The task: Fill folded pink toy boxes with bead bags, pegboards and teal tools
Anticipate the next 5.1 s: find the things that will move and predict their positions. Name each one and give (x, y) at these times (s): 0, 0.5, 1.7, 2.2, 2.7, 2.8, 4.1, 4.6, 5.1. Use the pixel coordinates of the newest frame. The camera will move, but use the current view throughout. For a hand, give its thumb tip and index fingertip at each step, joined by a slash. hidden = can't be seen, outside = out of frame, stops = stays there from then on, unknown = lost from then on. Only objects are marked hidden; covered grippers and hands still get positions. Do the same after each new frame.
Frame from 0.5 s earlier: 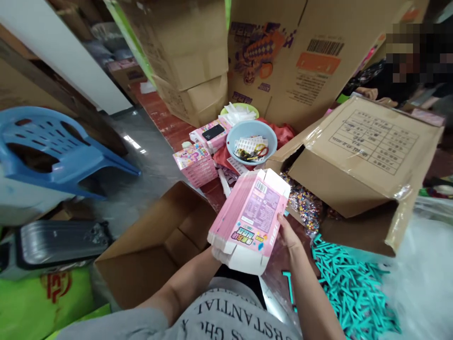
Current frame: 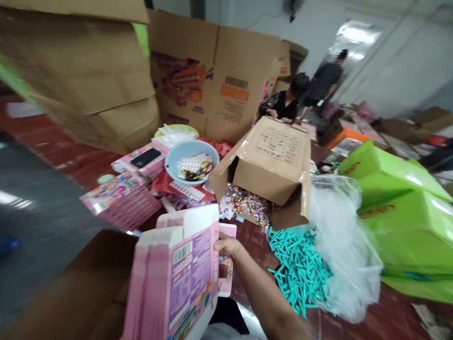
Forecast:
thick stack of flat pink toy boxes: (177, 274) (172, 237) (149, 272) (129, 277) (107, 282) (127, 281) (156, 252) (171, 217) (168, 222)
right hand: (210, 247)/(199, 236) (220, 228)/(206, 220) (187, 245)/(192, 251) (176, 276)/(183, 281) (169, 217)/(178, 209) (171, 215)/(178, 209) (173, 236)/(169, 241) (174, 218)/(177, 222) unknown

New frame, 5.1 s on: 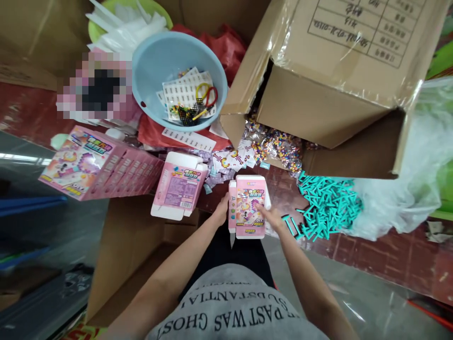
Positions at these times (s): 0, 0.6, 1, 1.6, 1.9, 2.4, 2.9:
smaller stack of flat pink toy boxes: (248, 206) (270, 204) (272, 200) (278, 203) (284, 216) (254, 214) (224, 228)
small white plastic roll: hidden (288, 196) (280, 193) (294, 199) (321, 207) (274, 183) hidden
left hand: (231, 191)/(234, 195) (261, 205)/(260, 210) (265, 202)/(266, 201) (274, 197)/(271, 198) (280, 222)/(273, 208) (260, 231)/(232, 202) (222, 247)/(199, 214)

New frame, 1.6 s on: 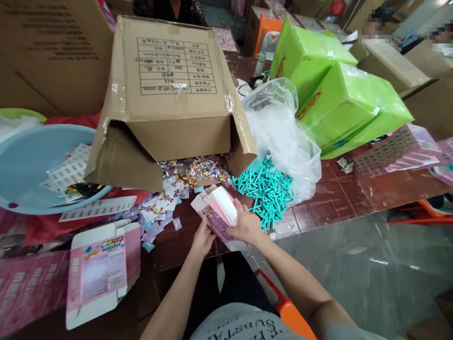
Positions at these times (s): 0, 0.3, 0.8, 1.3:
smaller stack of flat pink toy boxes: (216, 217) (212, 229) (179, 249) (137, 293)
small white plastic roll: (225, 205) (237, 200) (197, 204) hidden
left hand: (206, 214)/(211, 216) (201, 237)/(206, 225) (186, 259)/(157, 247) (149, 308)/(120, 286)
right hand: (228, 229)/(235, 200) (230, 224)/(230, 209) (199, 220)/(204, 220) unknown

